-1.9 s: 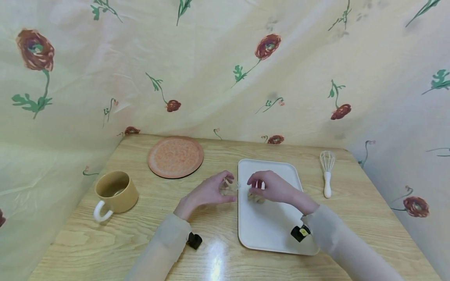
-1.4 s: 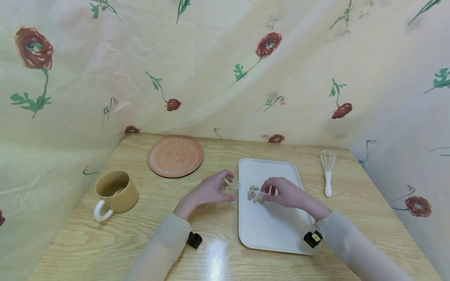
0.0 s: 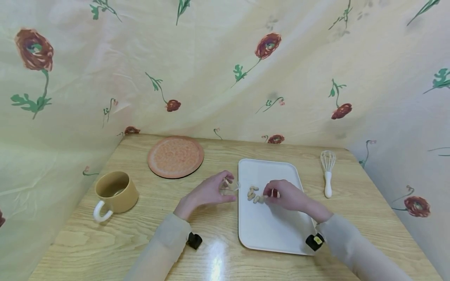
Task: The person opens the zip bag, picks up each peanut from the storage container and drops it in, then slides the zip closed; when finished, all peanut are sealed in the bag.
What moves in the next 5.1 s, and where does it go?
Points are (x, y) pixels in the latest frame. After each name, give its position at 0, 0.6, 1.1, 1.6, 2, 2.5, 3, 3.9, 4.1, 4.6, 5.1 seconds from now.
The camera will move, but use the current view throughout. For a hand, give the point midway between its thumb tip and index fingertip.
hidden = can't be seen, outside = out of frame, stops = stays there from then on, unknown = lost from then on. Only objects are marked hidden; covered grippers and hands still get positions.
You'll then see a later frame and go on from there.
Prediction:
peanut in shell: (262, 197) (252, 184) (240, 183) (233, 187) hidden hidden hidden hidden hidden hidden hidden
right hand: (273, 198) (262, 185) (249, 184) (245, 187) (244, 187) (250, 184) (261, 180) (261, 188) (261, 188) (263, 187) (265, 181)

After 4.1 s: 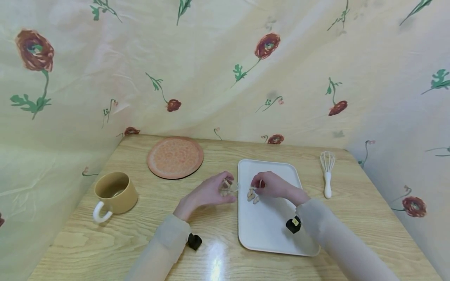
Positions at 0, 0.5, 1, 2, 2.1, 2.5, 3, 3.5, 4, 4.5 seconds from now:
peanut in shell: (254, 189) (255, 188) (255, 183) (234, 185) (233, 186) hidden hidden hidden hidden hidden
right hand: (261, 189) (263, 188) (265, 182) (243, 186) (242, 187) (241, 188) (243, 188) (251, 184) (259, 186) (255, 191)

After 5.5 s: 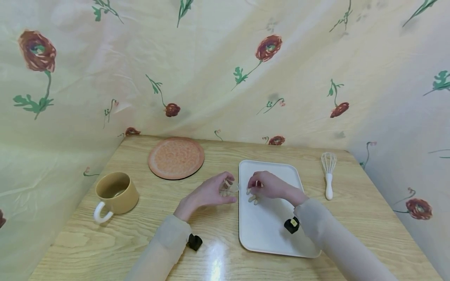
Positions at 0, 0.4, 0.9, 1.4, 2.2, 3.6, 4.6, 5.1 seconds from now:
peanut in shell: (249, 191) (251, 183) (239, 184) (232, 187) hidden hidden hidden hidden
peanut in shell: (255, 202) (255, 202) (255, 202) (255, 202) (255, 202) (256, 201) (255, 187) (237, 181)
right hand: (257, 190) (259, 183) (247, 184) (241, 189) (246, 189) (263, 202) (260, 189) (244, 184)

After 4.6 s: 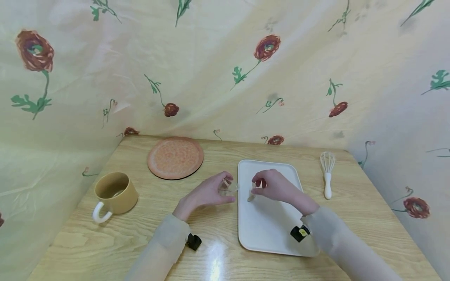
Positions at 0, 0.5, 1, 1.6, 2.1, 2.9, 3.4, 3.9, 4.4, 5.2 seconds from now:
peanut in shell: (254, 187) (236, 181) (233, 183) hidden hidden hidden hidden hidden hidden hidden
peanut in shell: (251, 198) (251, 198) (251, 198) (251, 198) (251, 198) (251, 199) (251, 199) (251, 192) (238, 184) (231, 187)
right hand: (259, 189) (243, 183) (241, 185) (244, 186) (254, 189) (258, 201) (257, 201) (259, 193) (247, 186) (242, 188)

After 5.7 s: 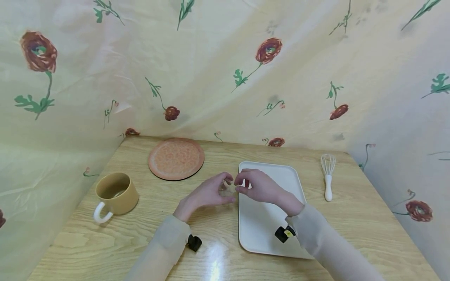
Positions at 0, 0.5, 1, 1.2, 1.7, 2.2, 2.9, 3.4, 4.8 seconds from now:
clear zip bag: (228, 191) (227, 187) (225, 187) (225, 186) (217, 196) (218, 197) (224, 199) (223, 201) (221, 204)
left hand: (242, 190) (241, 184) (241, 184) (241, 185) (238, 182) stops
right hand: (243, 189) (243, 189) (236, 194) (236, 192) (237, 190) (238, 180) (239, 176) (237, 177) (236, 181)

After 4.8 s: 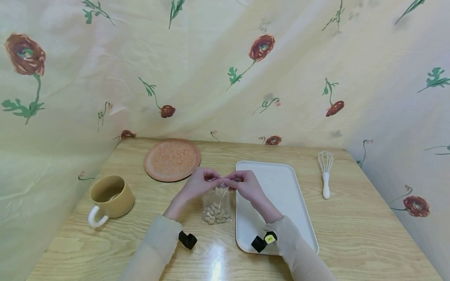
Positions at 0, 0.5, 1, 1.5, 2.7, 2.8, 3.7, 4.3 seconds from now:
clear zip bag: (217, 205) (218, 204) (217, 200) (215, 202) (218, 195) (217, 195) (219, 192) (219, 190)
left hand: (231, 180) (230, 181) (229, 180) (231, 180) (219, 175) (218, 175) (216, 173) (214, 170)
right hand: (232, 181) (235, 180) (236, 178) (233, 179) (240, 176) (241, 176) (242, 174) (245, 173)

